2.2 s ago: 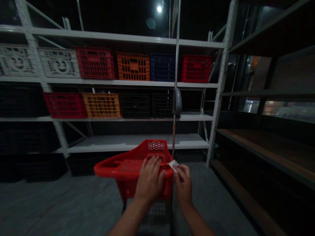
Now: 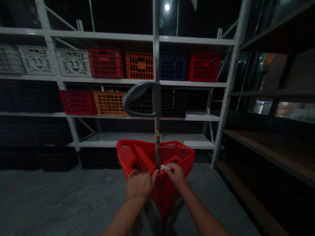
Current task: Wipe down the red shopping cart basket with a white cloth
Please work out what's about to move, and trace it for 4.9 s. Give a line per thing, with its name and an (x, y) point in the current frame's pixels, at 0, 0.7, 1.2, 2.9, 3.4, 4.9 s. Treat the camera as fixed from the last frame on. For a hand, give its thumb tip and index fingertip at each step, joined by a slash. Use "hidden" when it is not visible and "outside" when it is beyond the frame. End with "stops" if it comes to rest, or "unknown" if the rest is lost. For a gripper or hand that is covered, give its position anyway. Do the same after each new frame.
white cloth: (165, 168) (148, 160) hidden hidden (140, 173) (200, 177)
left hand: (156, 171)/(150, 178) (133, 171)/(131, 175) (131, 169)/(125, 174) (129, 170)/(123, 176) (129, 165)/(125, 171) (127, 160)/(121, 165)
right hand: (166, 167)/(162, 166) (153, 161)/(148, 161) unknown

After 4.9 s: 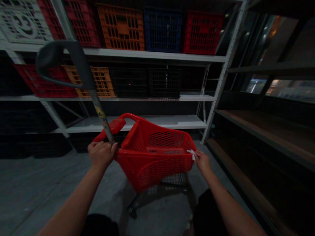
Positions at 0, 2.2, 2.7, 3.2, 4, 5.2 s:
white cloth: (192, 154) hidden hidden (162, 201) (158, 190) (135, 152)
right hand: (194, 155)/(189, 152) (164, 143)/(165, 146) (160, 138)/(160, 141) (157, 155)/(155, 153) (163, 187)/(165, 182) (137, 152)/(132, 150)

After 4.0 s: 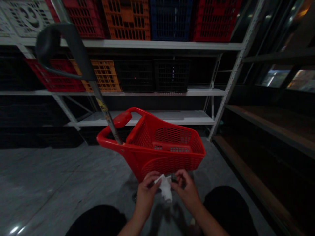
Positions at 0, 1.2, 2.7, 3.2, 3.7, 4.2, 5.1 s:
red shopping cart: (157, 149) (161, 148) (161, 149) (158, 146) (158, 143) (157, 140) (152, 140)
white cloth: (165, 187) (142, 147) (164, 149) (193, 151) (181, 148) (176, 147) (176, 160)
left hand: (162, 179)/(163, 180) (123, 137)/(120, 141) (134, 141)/(129, 132) (160, 145)/(156, 148) (156, 140)/(152, 143) (155, 138)/(151, 141) (172, 149)/(167, 154)
right hand: (170, 184)/(173, 179) (144, 148)/(138, 145) (168, 151)/(165, 150) (195, 152)/(192, 151) (185, 150)/(182, 149) (179, 149)/(177, 148) (178, 166)/(174, 163)

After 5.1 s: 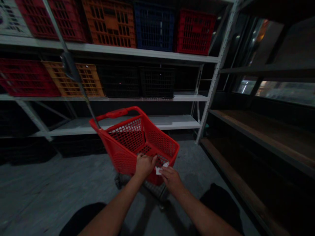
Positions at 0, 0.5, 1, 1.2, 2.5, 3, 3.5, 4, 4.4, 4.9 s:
red shopping cart: (138, 148) (138, 147) (138, 146) (138, 148) (145, 149) (145, 150) (146, 152) stops
white cloth: (161, 168) (164, 169) (167, 169) (173, 161) (168, 168) (171, 168) (174, 160) (168, 159) (166, 153) (168, 169)
left hand: (158, 157)/(153, 162) (157, 158)/(154, 164) (157, 159)/(155, 165) (157, 162)/(154, 168) (163, 169)/(159, 173) (163, 174)/(157, 178) (159, 179)/(153, 184) (157, 179)/(151, 185) (155, 181)/(149, 187) (154, 183)/(148, 188)
right hand: (163, 174)/(159, 171) (164, 173)/(160, 171) (164, 173)/(161, 170) (174, 161)/(171, 159) (172, 169)/(166, 166) (175, 169)/(171, 167) (176, 161)/(174, 162) (171, 160)/(169, 160) (169, 154)/(166, 154) (170, 167)/(168, 167)

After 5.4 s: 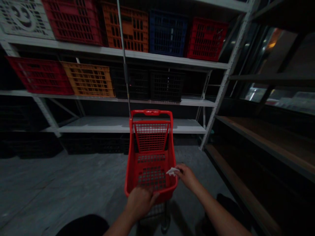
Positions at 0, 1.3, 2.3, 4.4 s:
red shopping cart: (151, 159) (146, 163) (146, 161) hidden
white cloth: (172, 172) (162, 163) (168, 153) (164, 153)
left hand: (158, 192)/(150, 196) (160, 186)/(158, 183) (149, 187)/(148, 190) unknown
right hand: (175, 169)/(172, 169) (166, 161)/(164, 163) (172, 154)/(169, 153) (169, 155)/(163, 154)

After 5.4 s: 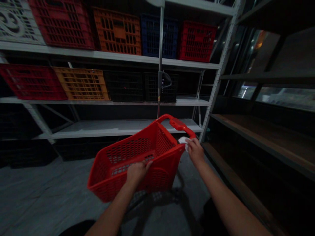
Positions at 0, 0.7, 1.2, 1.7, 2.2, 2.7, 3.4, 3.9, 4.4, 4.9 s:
white cloth: (184, 142) (190, 145) (191, 137) (163, 149) (163, 150) (181, 147) (181, 140) (176, 160) (186, 150) (179, 150)
left hand: (151, 161)/(144, 166) (149, 161)/(143, 166) (145, 161)/(139, 166) (168, 152)/(160, 153) (166, 156)/(157, 156) (165, 157)/(157, 156) (164, 158)/(156, 157) (165, 158)/(157, 155) (161, 162)/(155, 159) (154, 164)/(151, 157)
right hand: (188, 144)/(184, 141) (193, 149)/(190, 148) (197, 140)/(191, 135) (168, 147)/(169, 150) (168, 148)/(169, 151) (187, 147)/(185, 149) (185, 139)/(180, 142) (184, 160)/(177, 157) (193, 151)/(186, 147) (185, 150)/(178, 151)

